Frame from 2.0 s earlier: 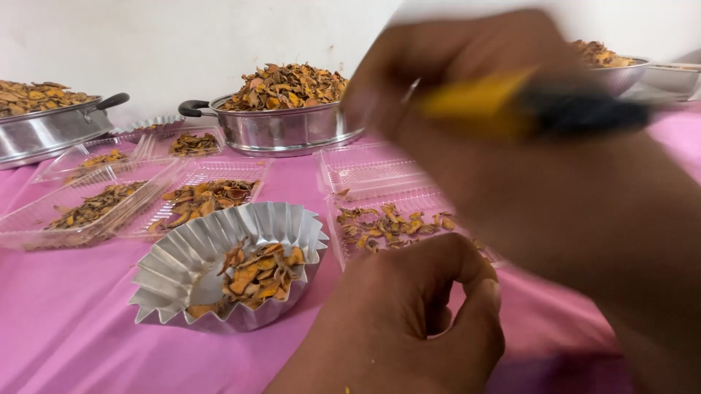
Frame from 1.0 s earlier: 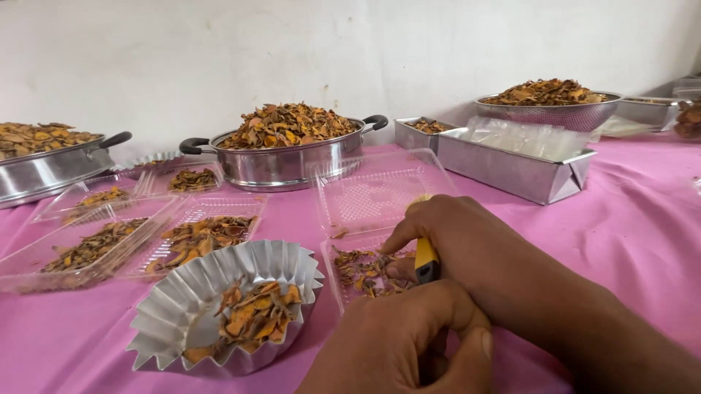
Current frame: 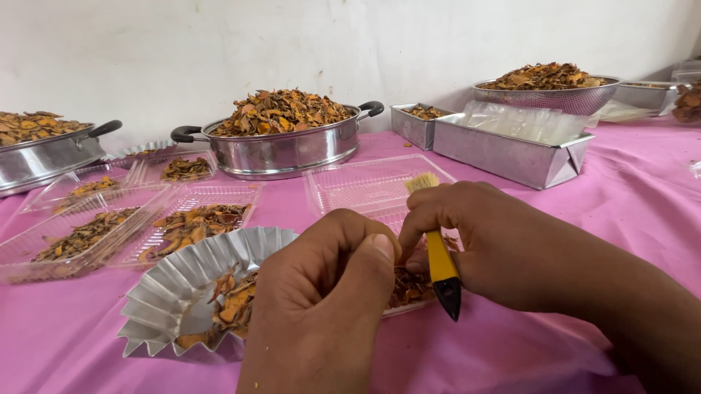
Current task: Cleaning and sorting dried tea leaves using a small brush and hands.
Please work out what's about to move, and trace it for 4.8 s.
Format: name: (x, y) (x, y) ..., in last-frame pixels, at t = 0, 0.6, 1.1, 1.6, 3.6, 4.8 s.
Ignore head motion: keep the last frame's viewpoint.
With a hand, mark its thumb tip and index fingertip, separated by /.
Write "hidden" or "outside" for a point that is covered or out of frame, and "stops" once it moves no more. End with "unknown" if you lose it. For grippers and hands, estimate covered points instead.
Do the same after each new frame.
yellow-handled brush: (438, 252) (443, 251) (441, 251) (473, 227) hidden (539, 194)
dried leaf piece: hidden hidden hidden (405, 244) (401, 244) (381, 241)
left hand: (382, 241)/(400, 274) (383, 253)/(392, 252) (391, 257)/(396, 260) (396, 247)/(404, 279) (391, 252)/(382, 282) (369, 245)/(377, 270)
right hand: (429, 258)/(406, 275) (398, 268)/(398, 277) (418, 274)/(422, 273) (408, 252)/(418, 257) unknown

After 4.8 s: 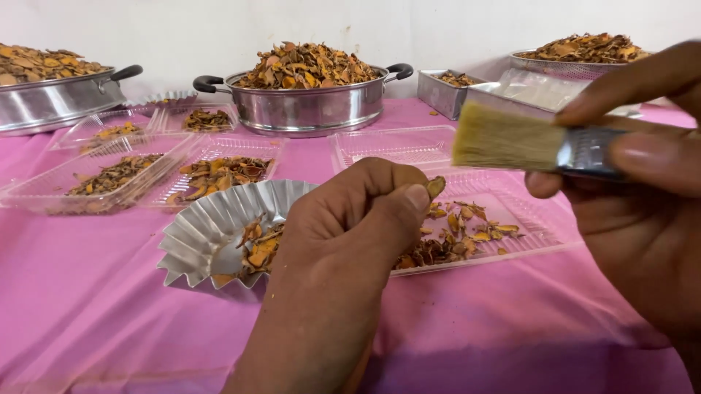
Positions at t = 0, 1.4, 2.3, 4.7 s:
yellow-handled brush: (608, 153) (480, 210) (466, 198) (574, 195)
dried leaf piece: hidden hidden (395, 234) (429, 168)
left hand: (421, 190)/(428, 216) (518, 388)/(529, 370) (513, 336)/(510, 333) (420, 189)/(418, 215)
right hand: (594, 151)/(564, 127) (415, 246)/(400, 255) (393, 225)/(409, 234) (592, 152)/(544, 156)

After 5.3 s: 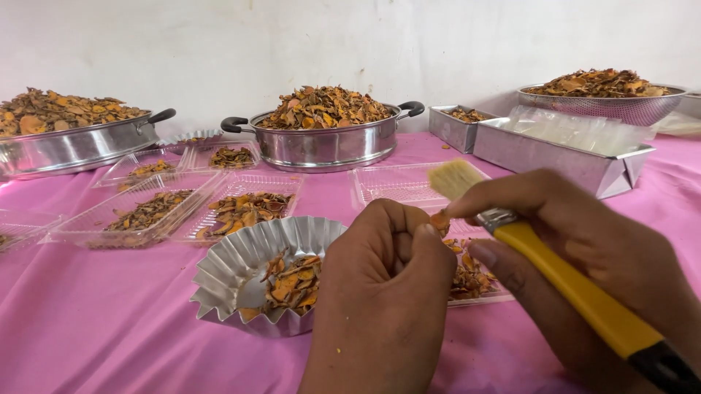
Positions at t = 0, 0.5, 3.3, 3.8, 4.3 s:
yellow-handled brush: (542, 260) (526, 272) (587, 264) (598, 252) (576, 290)
fluted metal tin: (274, 275) (274, 275) (274, 275) (274, 275) (245, 286)
dried leaf piece: (439, 221) (457, 235) (405, 212) hidden hidden
left hand: (434, 234)/(435, 259) (443, 235)/(467, 265) (400, 224)/(415, 255) (437, 283)/(410, 298) (433, 286)/(397, 314)
right hand: (473, 240)/(460, 211) (465, 258)/(461, 227) (584, 228)/(555, 219) (537, 235)/(512, 244) (515, 270)/(486, 284)

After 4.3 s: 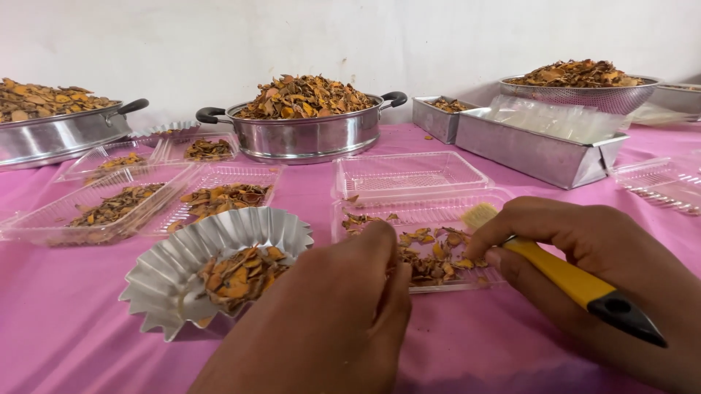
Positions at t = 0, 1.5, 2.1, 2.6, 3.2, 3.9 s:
yellow-handled brush: (553, 270) (519, 219) (459, 255) (463, 261) (465, 245) (489, 263)
clear plastic clamshell container: (422, 206) (409, 219) (401, 214) stops
fluted metal tin: (216, 274) (198, 262) stops
left hand: (412, 270)/(376, 299) (380, 241)/(380, 260) (378, 257)/(371, 276) (366, 279)/(376, 275) (387, 253)/(378, 274) (395, 262)/(379, 290)
right hand: (495, 253)/(466, 268) (435, 224)/(449, 239) (402, 262)/(413, 276) (397, 270)/(405, 288) (395, 239)/(402, 264) (411, 274)/(409, 297)

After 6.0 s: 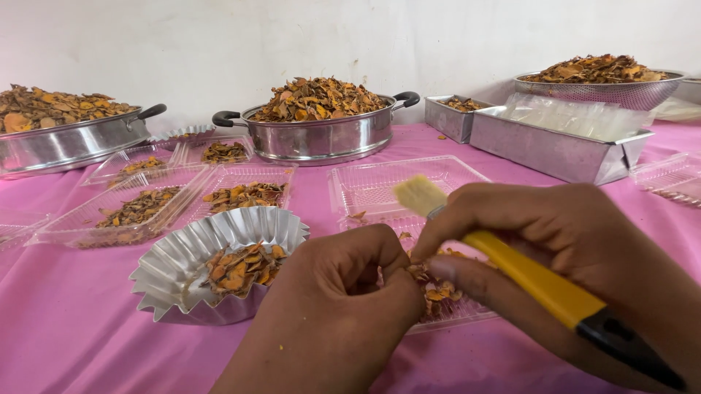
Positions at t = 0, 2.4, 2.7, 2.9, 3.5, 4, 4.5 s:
yellow-handled brush: (524, 274) hidden (581, 257) (547, 244) (377, 162) (512, 245) (536, 274)
dried leaf piece: (415, 267) (390, 226) (396, 223) (411, 223) hidden hidden hidden
left hand: (408, 287)/(377, 307) (381, 229)/(367, 274) (389, 228)/(395, 264) (405, 233)/(398, 272) (416, 274)/(412, 294) (367, 272)/(386, 273) (380, 274)/(401, 280)

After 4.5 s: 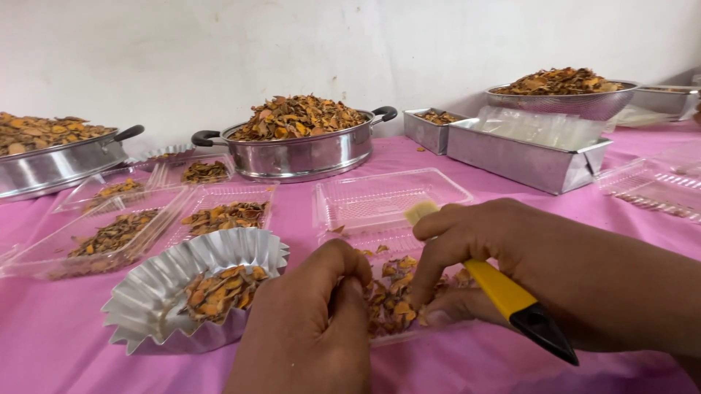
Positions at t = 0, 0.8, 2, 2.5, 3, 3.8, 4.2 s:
yellow-handled brush: (493, 282) (461, 278) (462, 196) (590, 179) (526, 223) (515, 282) (536, 240)
clear plastic clamshell container: (401, 234) (401, 234) (401, 234) (406, 233) (381, 231) (393, 225) (392, 224)
left hand: (348, 290)/(369, 295) (350, 294)/(364, 306) (398, 218)/(371, 273) (405, 300)/(370, 304) (391, 293)/(375, 303) (346, 330)/(362, 309) (352, 308)/(367, 303)
right hand: (425, 316)/(417, 315) (399, 291)/(405, 304) (373, 195)/(376, 220) (498, 198)/(536, 242) (427, 219)/(439, 260) (433, 286)/(432, 296) (450, 234)/(442, 246)

